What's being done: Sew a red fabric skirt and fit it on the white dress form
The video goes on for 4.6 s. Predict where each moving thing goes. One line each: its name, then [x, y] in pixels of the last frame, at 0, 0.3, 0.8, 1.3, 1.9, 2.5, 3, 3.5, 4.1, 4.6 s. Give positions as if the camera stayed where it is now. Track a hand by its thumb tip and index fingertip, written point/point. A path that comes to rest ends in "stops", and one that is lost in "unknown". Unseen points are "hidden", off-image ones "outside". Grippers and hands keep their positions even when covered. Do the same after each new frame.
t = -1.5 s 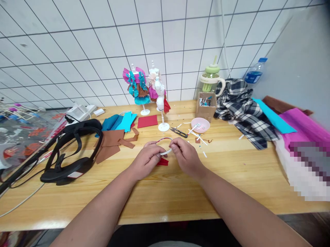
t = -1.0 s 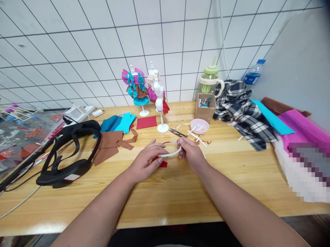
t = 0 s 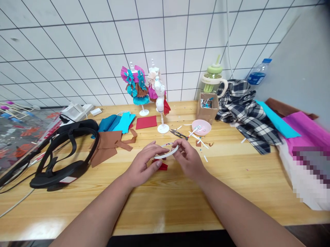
thin white tape roll: [167, 152] [165, 152] [160, 148] [160, 150] [158, 153] [155, 154] [145, 142] stops
small piece of white tape: hidden hidden hidden hidden hidden hidden hidden [166, 156] [165, 149] [167, 150]
left hand: [162, 162]/[169, 154] [163, 160]/[170, 155] [163, 160]/[167, 157] [163, 159]/[168, 156] [160, 156]/[159, 162] [159, 154]/[159, 160] [150, 145]/[149, 143] [167, 156]/[166, 160] [164, 154]/[170, 152] [165, 157]/[173, 153]
right hand: [172, 150]/[172, 149] [172, 154]/[171, 145] [169, 154]/[171, 149] [169, 153]/[171, 145] [168, 157]/[167, 160] [167, 156]/[166, 160] [173, 153]/[172, 155] [169, 156]/[170, 158] [174, 151]/[171, 148] [171, 153]/[170, 153]

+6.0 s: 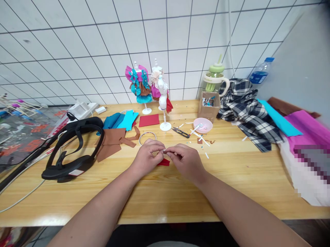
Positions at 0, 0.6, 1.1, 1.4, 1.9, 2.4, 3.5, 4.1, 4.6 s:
pleated red fabric piece: [163, 163] [163, 163] [163, 163] [163, 163] [163, 163] [163, 163] [161, 159] [164, 155] [164, 157]
small piece of white tape: [164, 151] [167, 152] [168, 154] [174, 148] hidden hidden hidden hidden hidden
left hand: [163, 151]/[167, 153] [165, 152]/[166, 157] [164, 154]/[168, 158] [164, 152]/[169, 155] [165, 152]/[169, 154] [165, 153]/[170, 155] [163, 161]/[164, 158] [163, 155]/[164, 157] [165, 156]/[164, 159]
right hand: [169, 153]/[164, 153] [170, 153]/[169, 153] [171, 155]/[172, 156] [175, 147]/[177, 147] [185, 136]/[188, 128] [171, 149]/[168, 148] [171, 148]/[174, 132] [167, 156]/[171, 137] [168, 156]/[171, 139]

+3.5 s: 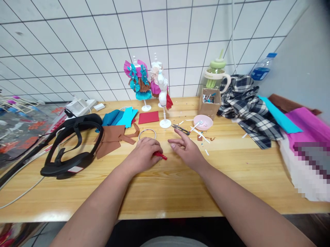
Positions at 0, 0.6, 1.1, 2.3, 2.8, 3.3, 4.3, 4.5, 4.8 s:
pleated red fabric piece: [161, 156] [164, 152] [164, 153] [162, 156] [162, 153] [162, 154] [163, 156] [167, 151] [169, 151]
left hand: [163, 158]/[164, 155] [163, 152]/[163, 154] [164, 153]/[164, 156] [165, 152]/[167, 155] [168, 150]/[166, 151] [168, 149]/[166, 152] [164, 153]/[170, 152] [167, 153]/[169, 142] [170, 152]/[170, 150]
right hand: [171, 145]/[174, 129] [167, 153]/[171, 134] [168, 153]/[171, 136] [168, 154]/[163, 146] [169, 150]/[168, 145] [170, 149]/[167, 146] [168, 151]/[169, 151] [172, 145]/[172, 144] [176, 139]/[176, 138]

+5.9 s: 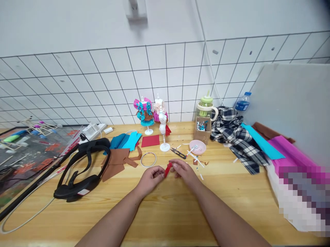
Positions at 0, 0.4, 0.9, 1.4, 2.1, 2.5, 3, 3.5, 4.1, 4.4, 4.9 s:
pleated red fabric piece: [168, 169] [169, 172] [168, 172] [169, 176] [173, 172] [170, 171] [168, 169] [168, 161] [172, 157] stops
white dress form with red skirt panel: [163, 127] [163, 127] [163, 127] [163, 127] [164, 127] [163, 128] [150, 133] [157, 139] [164, 141] stops
left hand: [167, 175]/[166, 176] [165, 172]/[167, 169] [165, 170]/[166, 174] [166, 171]/[166, 174] [164, 144]/[164, 143] [168, 143]/[167, 141] [155, 160]/[159, 164] [160, 166]/[162, 167] [164, 168]/[166, 168] stops
right hand: [173, 166]/[170, 163] [170, 170]/[171, 170] [168, 174]/[169, 169] [170, 174]/[169, 172] [169, 171]/[174, 171] [169, 172]/[173, 169] [166, 168]/[168, 162] [167, 154]/[168, 151] [169, 151]/[173, 149] stops

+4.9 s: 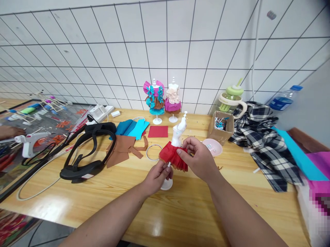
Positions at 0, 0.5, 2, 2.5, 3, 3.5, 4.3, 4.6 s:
pleated red fabric piece: [180, 159] [177, 157] [166, 155] [168, 155] [170, 154] [172, 154] stops
white dress form with red skirt panel: [176, 141] [175, 139] [167, 139] [168, 139] [170, 138] [170, 138] [173, 139] [175, 138]
left hand: [170, 168]/[173, 165] [169, 167]/[171, 170] [165, 164]/[167, 168] [166, 164]/[167, 168] [166, 164]/[170, 167] [166, 165]/[171, 168] [166, 167]/[168, 174] [169, 168]/[171, 171]
right hand: [178, 151]/[183, 150] [178, 149]/[181, 146] [174, 151]/[169, 151] [176, 150]/[175, 150] [179, 147]/[177, 150] [179, 147]/[178, 150] [179, 146]/[180, 151] [179, 146]/[185, 148]

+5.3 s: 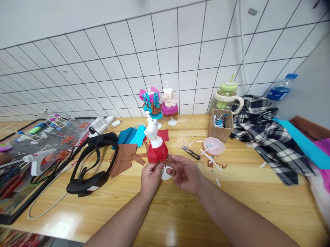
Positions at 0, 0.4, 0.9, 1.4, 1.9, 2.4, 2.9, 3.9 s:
pleated red fabric piece: [159, 154] [163, 154] [164, 153] [165, 153] [161, 151] [168, 155] [167, 153] [165, 146]
left hand: [164, 163]/[164, 164] [166, 163]/[166, 163] [165, 162]/[165, 166] [166, 163]/[166, 166] [165, 163]/[167, 162] [168, 165]/[169, 166] [170, 165]/[171, 170] [164, 164]/[167, 158]
right hand: [170, 156]/[165, 157] [171, 156]/[174, 154] [172, 157]/[172, 151] [171, 161]/[172, 146] [173, 157]/[172, 148] [174, 160]/[172, 148] [175, 157]/[173, 146] [177, 153]/[177, 146]

